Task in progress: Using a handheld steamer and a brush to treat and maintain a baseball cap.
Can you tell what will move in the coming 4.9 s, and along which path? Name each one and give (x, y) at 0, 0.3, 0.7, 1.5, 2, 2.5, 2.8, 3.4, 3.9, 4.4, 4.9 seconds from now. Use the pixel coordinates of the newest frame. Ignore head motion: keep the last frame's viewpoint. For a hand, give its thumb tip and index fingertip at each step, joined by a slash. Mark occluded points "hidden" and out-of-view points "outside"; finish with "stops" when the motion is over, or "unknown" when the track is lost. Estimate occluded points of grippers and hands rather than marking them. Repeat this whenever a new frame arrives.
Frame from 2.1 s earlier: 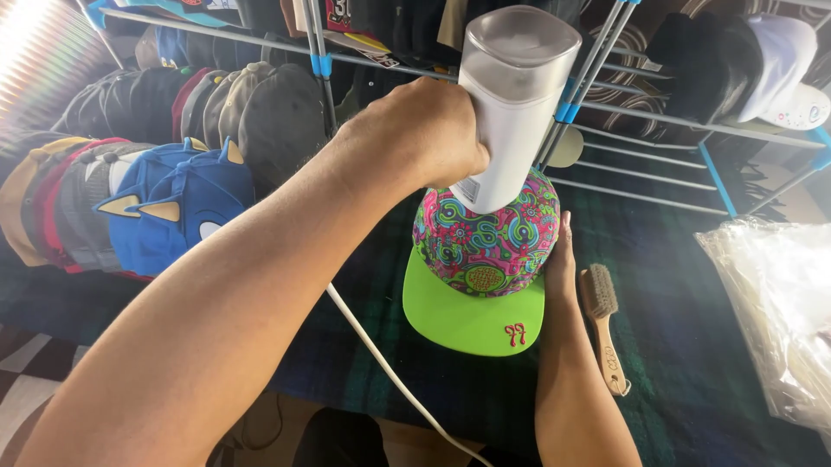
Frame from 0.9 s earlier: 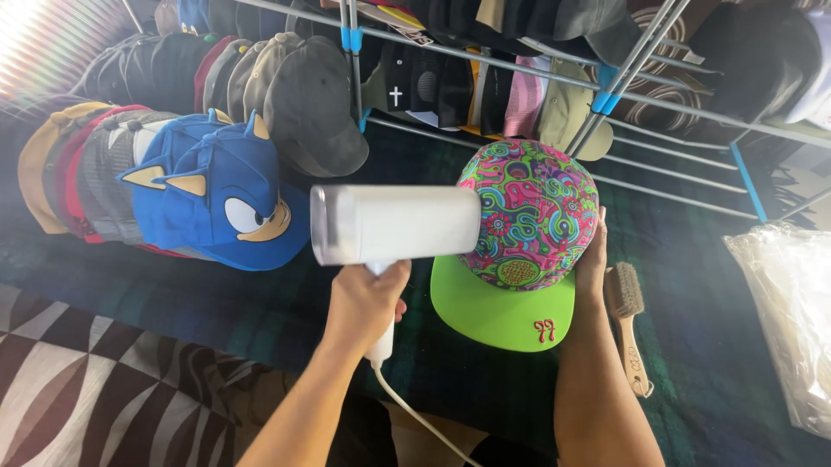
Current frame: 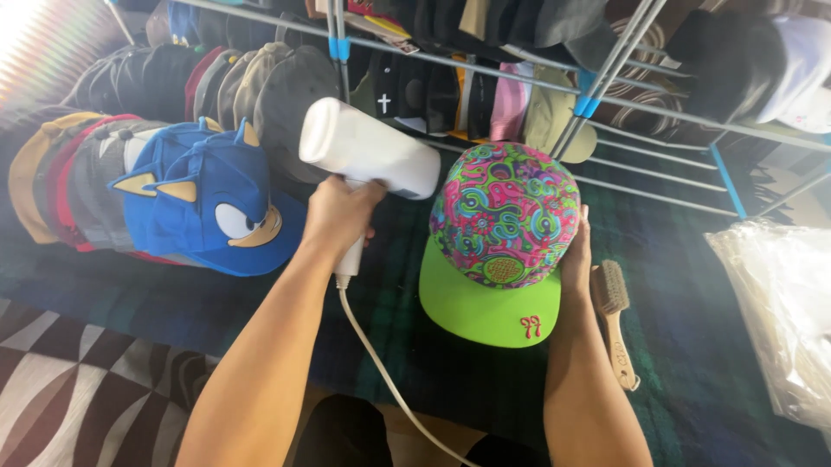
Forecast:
white handheld steamer: (369, 156) (481, 120) (525, 111) (401, 111) (367, 210) (433, 190) (526, 175) (433, 311) (406, 284) (390, 247) (406, 290)
left hand: (377, 189)/(361, 199) (458, 162)/(421, 141) (487, 142)/(464, 127) (399, 144)/(370, 136) (372, 235)/(365, 246) (436, 234)/(401, 241) (480, 245)/(446, 209) (392, 308)/(400, 290) (392, 286)/(382, 270) (423, 273)/(395, 245) (443, 317)/(439, 321)
right hand: (575, 208)/(580, 191) (572, 209)/(574, 190) (573, 217)/(575, 205) (576, 218)/(573, 198) (585, 227)/(581, 208) (570, 214)/(570, 195) (576, 215)/(567, 193) (573, 215)/(574, 198) (571, 207)/(574, 189) (571, 213)/(572, 193) (577, 215)/(557, 195)

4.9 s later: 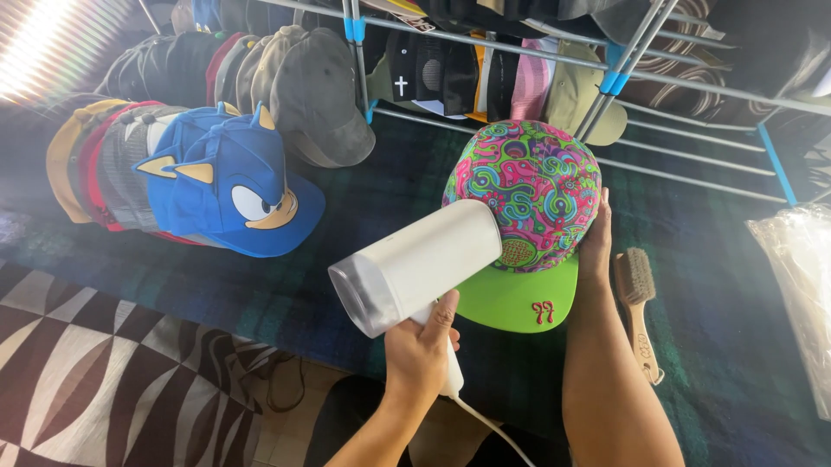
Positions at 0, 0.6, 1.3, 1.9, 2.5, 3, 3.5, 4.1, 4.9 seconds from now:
white handheld steamer: (418, 269) (386, 185) (424, 95) (511, 322) (442, 286) (397, 246) (414, 293) (401, 230) (416, 125)
left hand: (454, 296)/(452, 302) (407, 202)/(392, 229) (447, 125)/(417, 135) (460, 295)/(463, 283) (409, 257)/(407, 251) (392, 272)/(384, 258) (453, 331)/(454, 334) (426, 258)/(416, 264) (420, 149)/(407, 162)
right hand: (602, 196)/(582, 176) (598, 182)/(601, 167) (595, 193)/(600, 175) (594, 196)/(597, 178) (591, 186)/(595, 167) (597, 194)/(600, 172) (603, 198)/(602, 183) (601, 188)/(575, 183) (606, 195)/(590, 184)

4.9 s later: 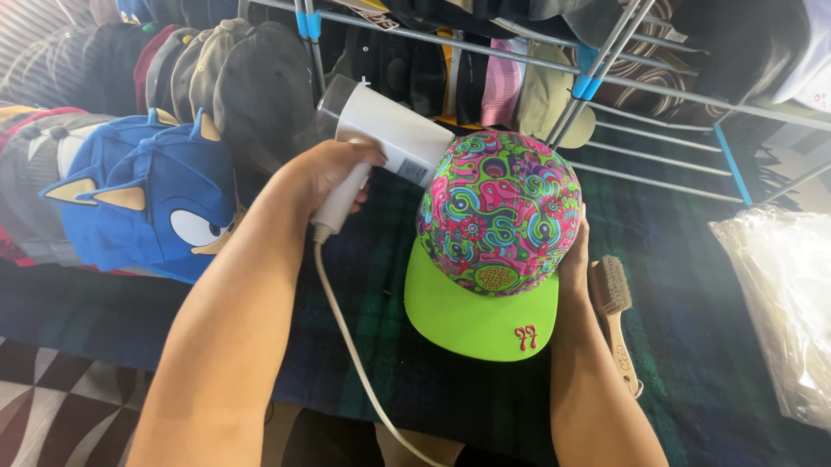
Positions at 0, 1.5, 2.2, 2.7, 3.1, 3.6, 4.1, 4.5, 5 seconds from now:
white handheld steamer: (382, 136) (368, 113) (620, 370) (634, 210) (610, 158) (630, 91) (663, 171) (666, 342) (534, 358)
left hand: (387, 163)/(374, 175) (379, 153)/(341, 152) outside/(596, 439) (425, 304)/(399, 266) (447, 321)/(422, 269) (447, 322)/(415, 271) (448, 320)/(409, 269) (423, 315)/(407, 271) (407, 306)/(414, 296)
right hand: (581, 205)/(564, 193) (570, 208)/(570, 190) (537, 427)/(535, 371) (661, 300)/(647, 246) (610, 247)/(648, 193) (642, 130)/(668, 143) (670, 206)/(664, 218) (607, 380)/(614, 380) (459, 385)/(501, 363)

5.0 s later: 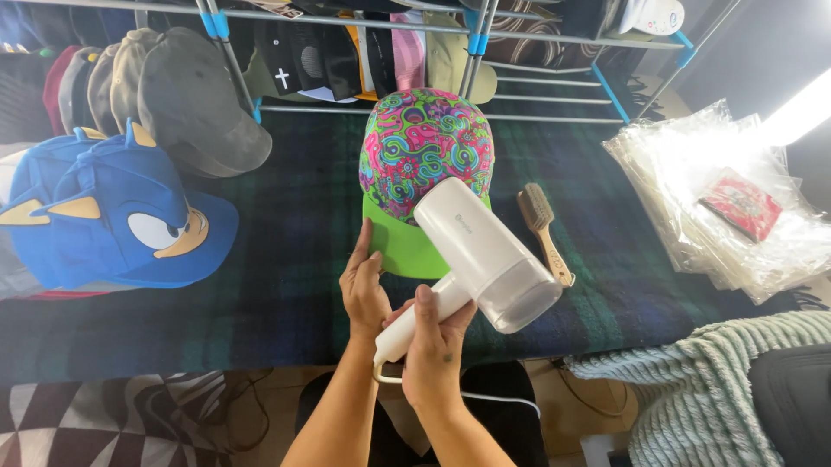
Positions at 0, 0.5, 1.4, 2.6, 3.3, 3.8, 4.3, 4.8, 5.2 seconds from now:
white handheld steamer: (480, 257) (549, 210) (516, 106) (504, 35) (512, 121) (565, 204) (493, 260) (553, 200) (550, 123)
left hand: (373, 256)/(377, 247) (375, 264)/(367, 227) (376, 258)/(371, 228) (378, 254)/(358, 231) (373, 251)/(359, 229) (373, 247)/(358, 226) (375, 250)/(368, 231) (375, 253)/(364, 231) (376, 254)/(359, 230)
right hand: (428, 290)/(459, 273) (523, 242)/(518, 244) (518, 133)/(515, 142) (528, 60)/(534, 62) (524, 130)/(526, 156) (553, 246)/(551, 247) (450, 299)/(457, 293) (529, 233)/(527, 242) (548, 153)/(544, 159)

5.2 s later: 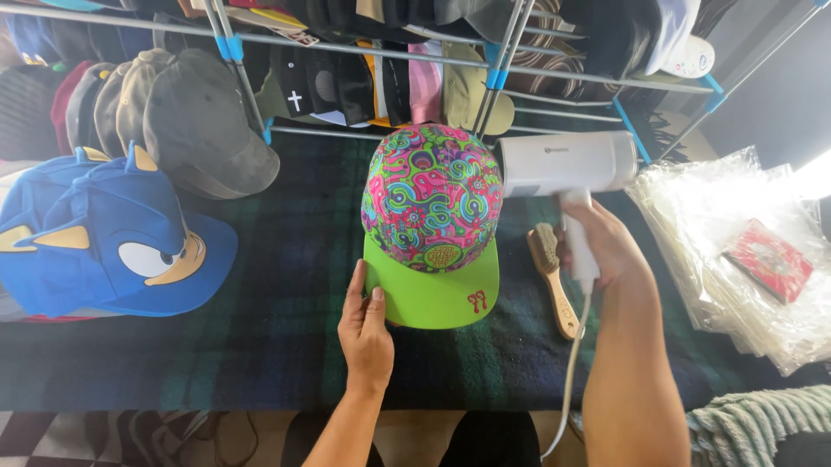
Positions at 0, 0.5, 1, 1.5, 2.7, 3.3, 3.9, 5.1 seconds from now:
white handheld steamer: (567, 169) (585, 129) (536, 98) (537, 125) (455, 65) (521, 204) (292, 295) (445, 297)
left hand: (376, 294)/(361, 265) (374, 291)/(362, 264) (374, 292)/(364, 265) (373, 292)/(364, 266) (372, 295)/(366, 266) (423, 334)/(404, 288) (349, 343)/(337, 320) (433, 350)/(393, 316)
right hand: (564, 200)/(559, 204) (587, 178)/(592, 170) (553, 158)/(561, 120) (550, 145)/(550, 157) (483, 93)/(491, 88) (512, 281)/(535, 258) (526, 231)/(523, 219) (493, 240)/(490, 219)

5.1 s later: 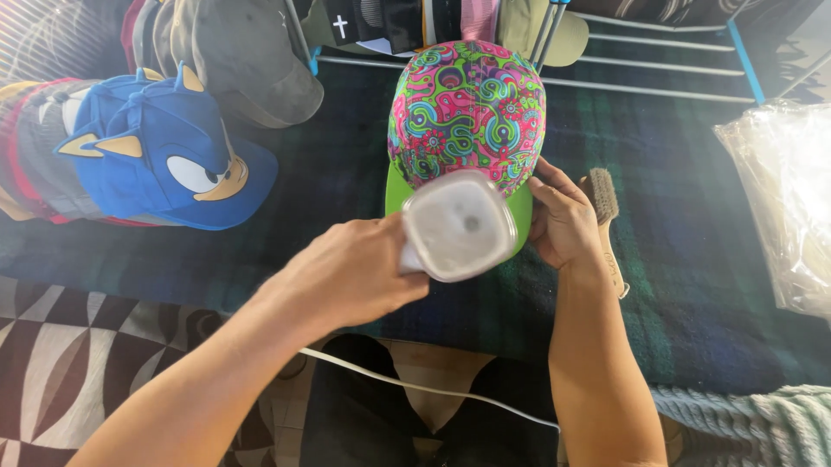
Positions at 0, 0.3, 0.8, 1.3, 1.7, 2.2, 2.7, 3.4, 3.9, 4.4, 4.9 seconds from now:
white handheld steamer: (457, 227) (532, 227) (593, 175) (338, 142) (372, 162) (404, 210) (549, 202) (352, 222) (369, 213) (325, 129) (337, 77)
left hand: (435, 278)/(403, 244) (485, 278)/(455, 253) (551, 234)/(517, 203) (327, 225)/(313, 195) (338, 212)/(313, 191) (382, 252)/(352, 225) (493, 253)/(472, 223) (392, 257)/(366, 233) (396, 238)/(407, 247) (340, 157)/(336, 178) (344, 94)/(344, 116)
right hand: (534, 182)/(535, 159) (559, 185)/(545, 165) (557, 189)/(536, 179) (536, 195)/(531, 179) (538, 194)/(535, 177) (540, 193)/(535, 177) (562, 185)/(553, 172) (571, 131)/(565, 115) (536, 94)/(501, 96) (535, 92)/(506, 83) (531, 90)/(501, 82)

